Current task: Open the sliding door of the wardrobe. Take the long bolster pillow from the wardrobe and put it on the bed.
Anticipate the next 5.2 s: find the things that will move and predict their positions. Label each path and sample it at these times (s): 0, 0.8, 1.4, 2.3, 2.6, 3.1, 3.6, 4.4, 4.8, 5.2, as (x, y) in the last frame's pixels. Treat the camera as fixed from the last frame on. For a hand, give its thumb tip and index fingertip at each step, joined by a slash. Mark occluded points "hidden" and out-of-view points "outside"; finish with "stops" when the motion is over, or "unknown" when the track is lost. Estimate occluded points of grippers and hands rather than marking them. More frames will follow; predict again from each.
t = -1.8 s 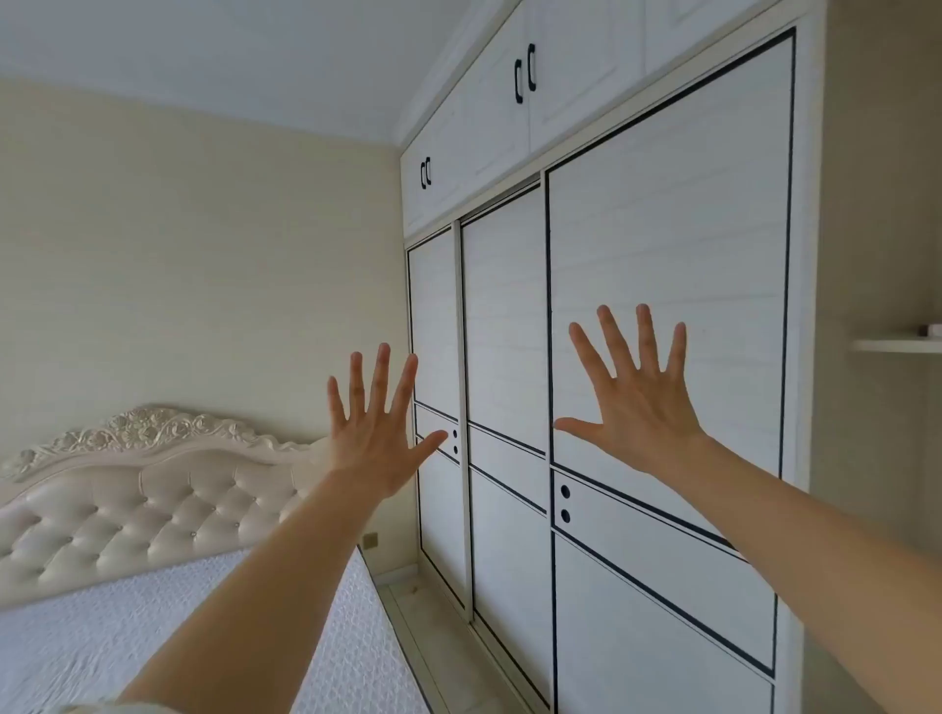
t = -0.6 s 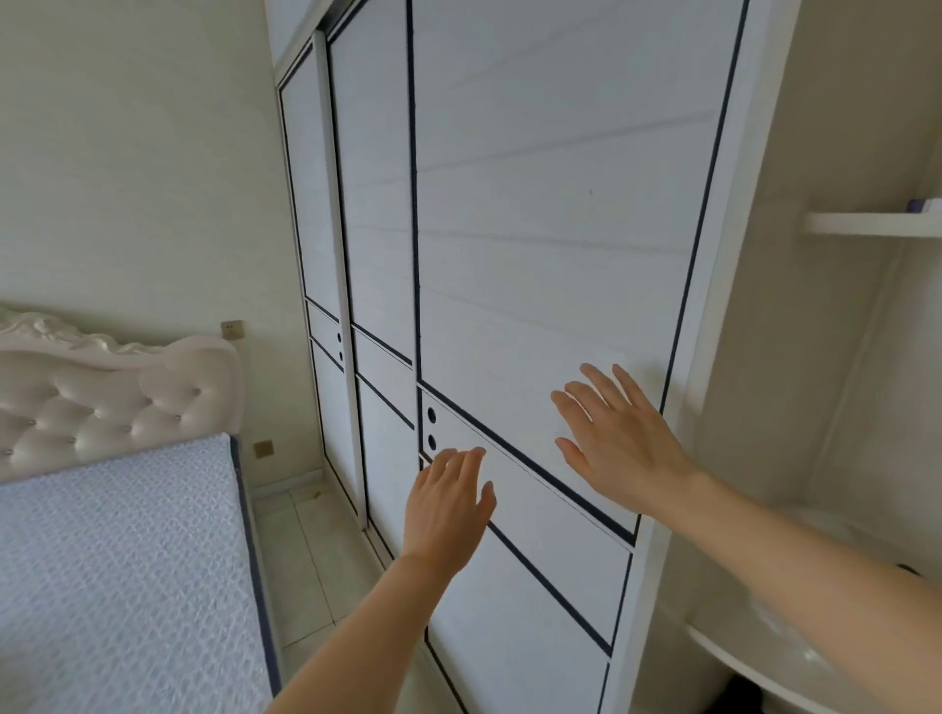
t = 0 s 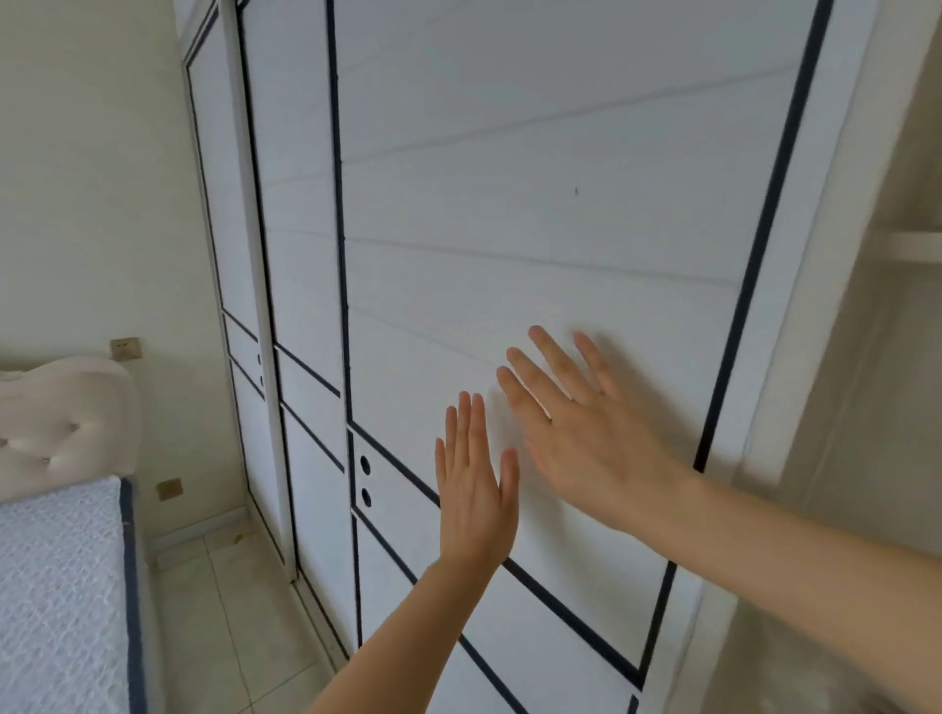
white sliding wardrobe door with black trim: (515, 353) (517, 383) (458, 362) (366, 324) (348, 305) (331, 304) (332, 308) (358, 386) stops
left hand: (505, 446)/(472, 398) (511, 420)/(482, 384) (450, 387)/(430, 359) (349, 335)/(338, 316) (329, 326)/(319, 310) (311, 317)/(305, 304) (310, 320)/(306, 305) (373, 379)/(383, 373) (477, 414)/(481, 411) (538, 432)/(533, 409)
right hand: (534, 431)/(514, 358) (530, 416)/(514, 342) (459, 381)/(444, 319) (347, 328)/(335, 285) (331, 320)/(311, 282) (310, 314)/(298, 280) (307, 315)/(295, 282) (401, 363)/(405, 357) (514, 398)/(520, 397) (576, 403)/(587, 403)

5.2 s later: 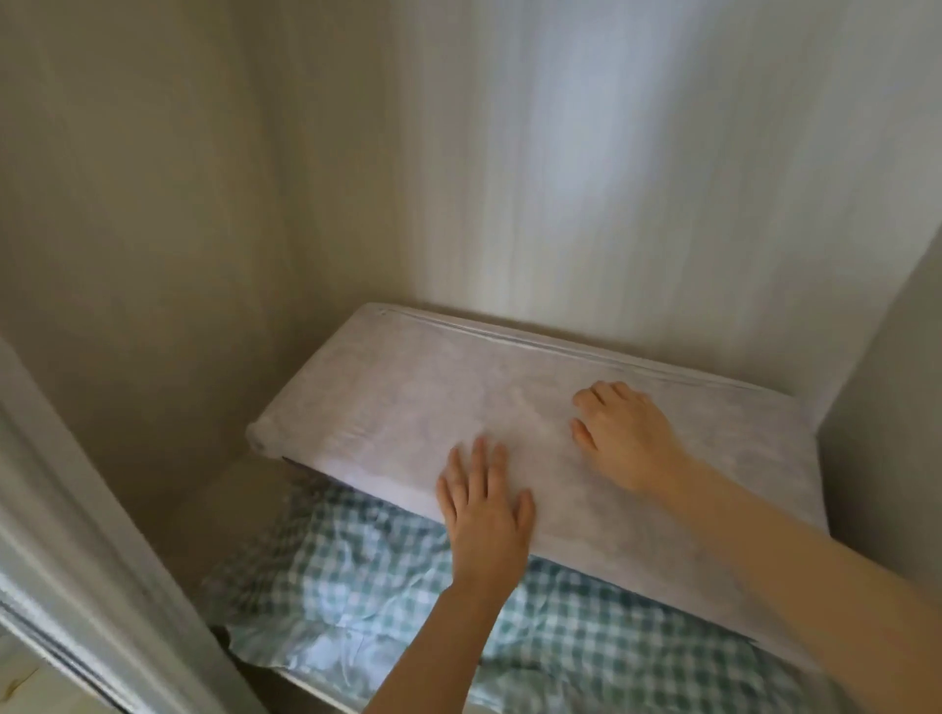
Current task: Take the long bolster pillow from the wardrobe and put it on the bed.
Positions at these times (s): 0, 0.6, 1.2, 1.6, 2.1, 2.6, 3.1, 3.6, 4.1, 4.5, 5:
long pale pink bolster pillow with blue quilted patch: (552, 449) (534, 455) (545, 475) (611, 578) outside outside hidden hidden hidden hidden hidden
left hand: (525, 486)/(496, 441) (510, 552)/(485, 501) (537, 500)/(446, 462) (515, 500)/(447, 461) (505, 660)/(371, 624) (512, 701)/(344, 593) unknown
right hand: (575, 420)/(583, 408) (568, 347)/(602, 342) (548, 361)/(582, 346) (546, 447)/(563, 429) (595, 569)/(622, 505) (633, 636)/(672, 600) unknown

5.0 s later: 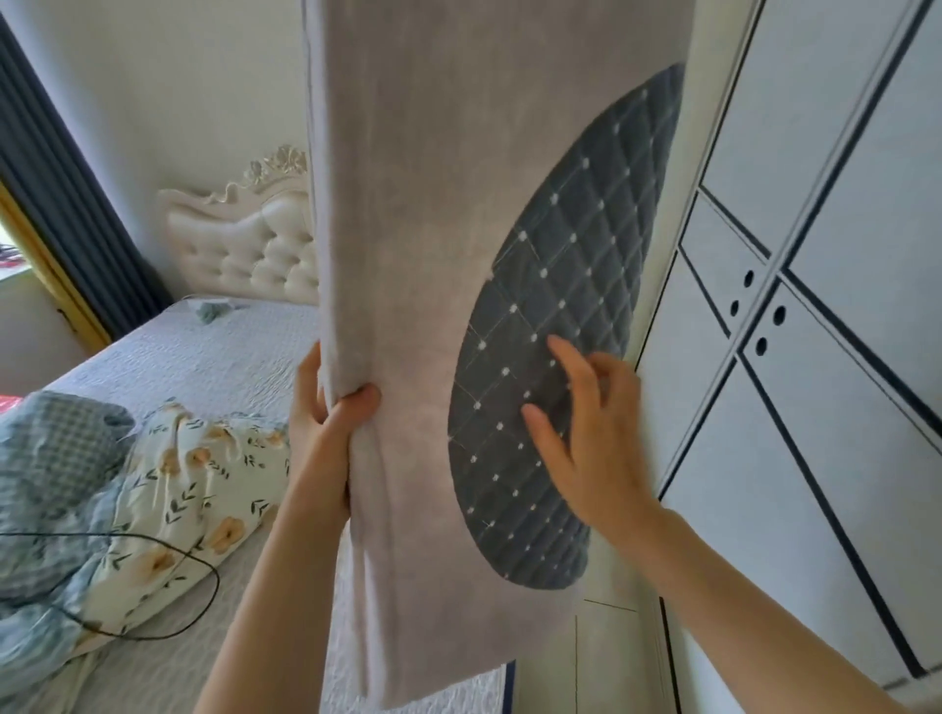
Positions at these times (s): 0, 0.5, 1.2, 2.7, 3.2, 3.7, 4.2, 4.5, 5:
long pale pink bolster pillow with blue quilted patch: (486, 339) (494, 368) (507, 329) (454, 435) (454, 438) (457, 443) (433, 436) (426, 435) (428, 398)
left hand: (375, 394)/(341, 344) (458, 349)/(435, 336) (517, 269)/(493, 262) (446, 338)/(440, 333) (459, 377)/(452, 378) (454, 395)/(473, 421) (430, 373)/(424, 398) (429, 369)/(415, 391) (451, 339)/(424, 358)
right hand: (525, 404)/(555, 336) (591, 325)/(608, 315) (604, 260)/(591, 280) (483, 354)/(495, 363) (457, 338)/(453, 336) (434, 346)/(421, 341) (443, 326)/(431, 322) (454, 326)/(451, 322) (470, 320)/(473, 310)

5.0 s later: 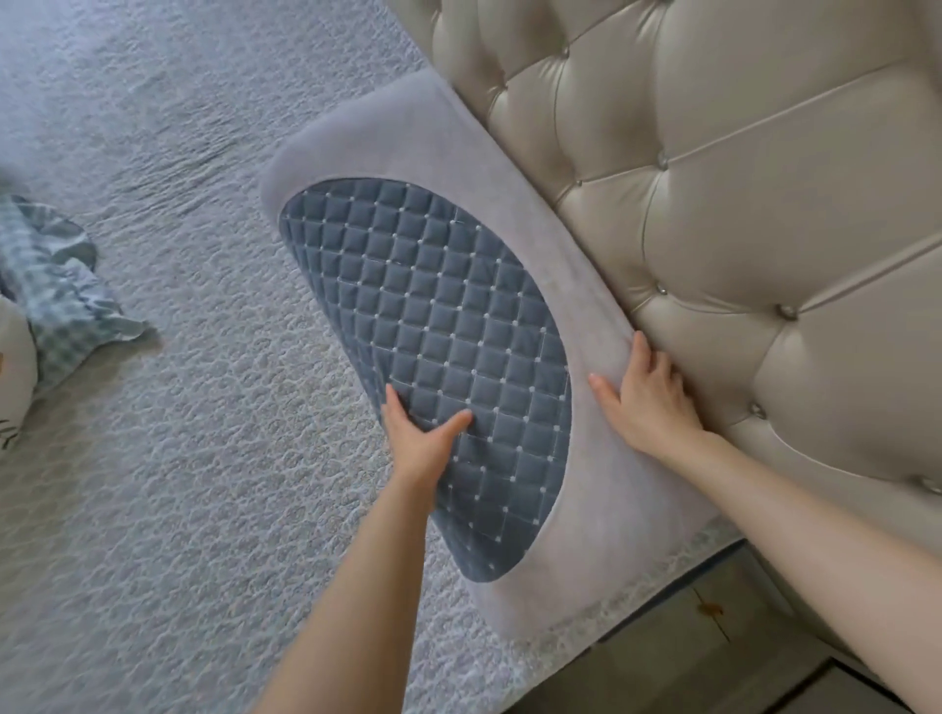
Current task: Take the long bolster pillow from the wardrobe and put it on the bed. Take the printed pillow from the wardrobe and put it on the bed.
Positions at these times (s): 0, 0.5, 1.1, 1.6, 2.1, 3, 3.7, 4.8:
long pale pink bolster pillow with blue quilted patch: (471, 353) (469, 345) (485, 332) (505, 305) stops
left hand: (470, 408)/(388, 389) (498, 425)/(423, 434) (457, 484)/(437, 459) outside outside unknown
right hand: (593, 374)/(645, 335) (588, 406)/(630, 345) (549, 442)/(571, 381) outside/(288, 646) outside unknown

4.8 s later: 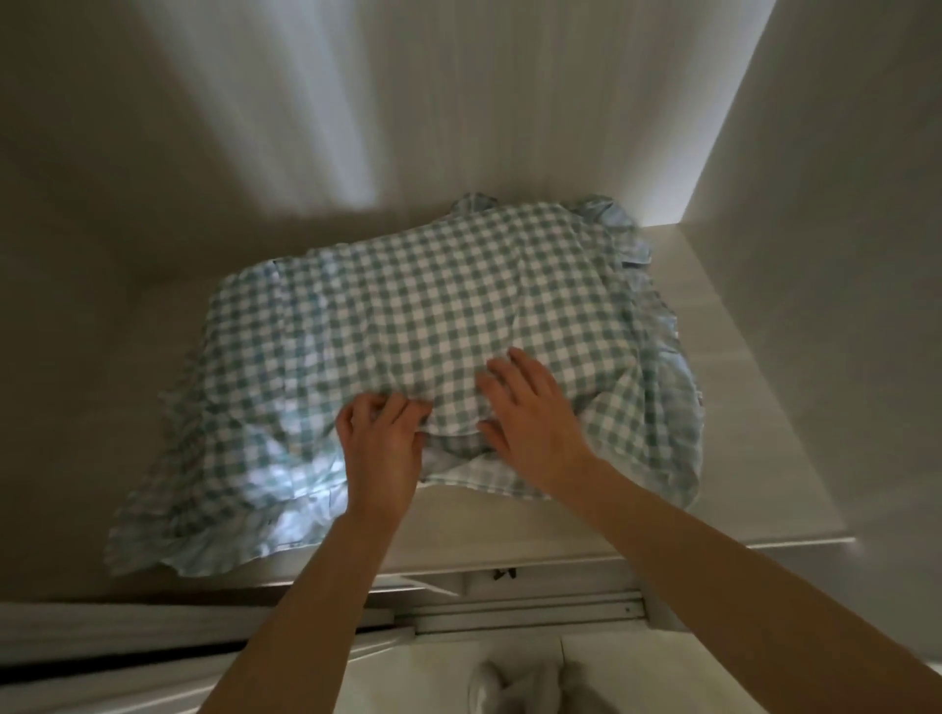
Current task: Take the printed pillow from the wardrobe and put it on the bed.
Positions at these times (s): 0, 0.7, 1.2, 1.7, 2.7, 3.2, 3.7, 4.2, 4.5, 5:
floral printed pillow with green gingham back: (434, 361) (432, 341) (468, 386) (507, 493) (527, 533) (525, 563) outside hidden hidden hidden
left hand: (412, 443)/(421, 415) (382, 300)/(400, 291) (389, 236)/(395, 210) (402, 426)/(386, 375) (420, 536)/(308, 594) (463, 598)/(309, 606) unknown
right hand: (483, 423)/(484, 377) (462, 324)/(487, 262) (481, 264)/(512, 213) (586, 340)/(594, 366) (509, 387)/(526, 377) (551, 401)/(568, 384) (549, 524)/(533, 447) unknown

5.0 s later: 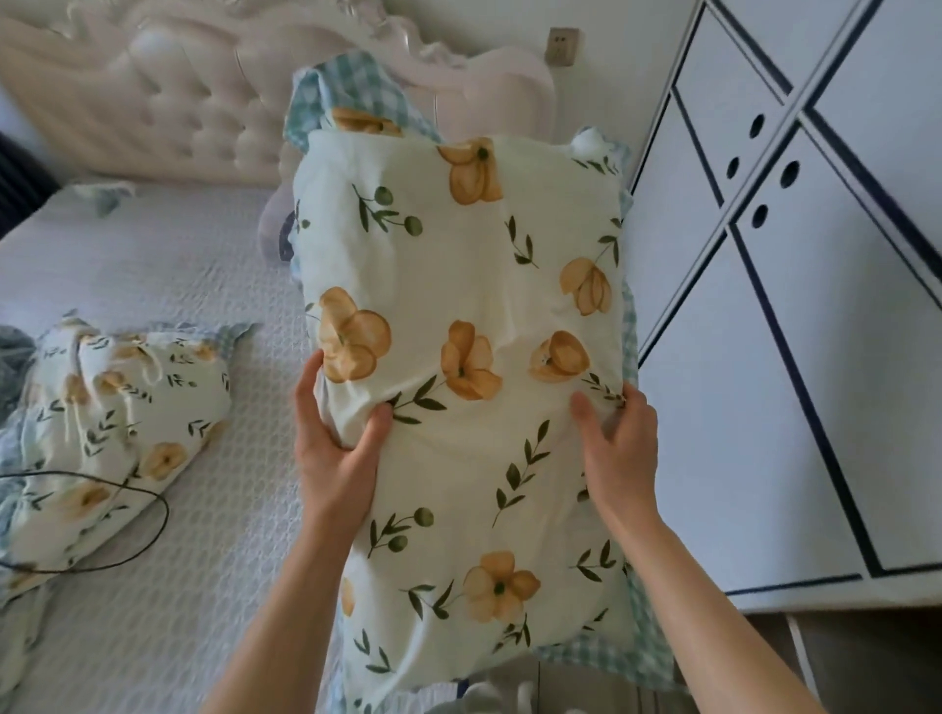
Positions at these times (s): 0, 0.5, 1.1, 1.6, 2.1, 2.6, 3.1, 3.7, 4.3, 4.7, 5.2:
floral printed pillow with green gingham back: (471, 397) (511, 298) (519, 179) (465, 136) (415, 162) (406, 152) (406, 179) (397, 187) (371, 182) (371, 177) (374, 175)
left hand: (382, 402)/(323, 349) (475, 281)/(413, 246) (501, 163)/(458, 133) (473, 150)/(451, 108) (441, 158)/(439, 128) (424, 148)/(428, 133) (392, 194)/(379, 192) (402, 195)/(384, 225) (377, 189)/(354, 223) (414, 191)/(376, 218) (415, 204)/(409, 215)
right hand: (577, 391)/(609, 377) (575, 290)/(594, 291) (564, 196)/(571, 196) (516, 110)/(525, 83) (468, 142)/(464, 120) (451, 139)/(455, 134) (444, 159)/(439, 152) (405, 152)/(411, 164) (392, 167)/(383, 152) (404, 158)/(396, 147) (423, 157)/(415, 147)

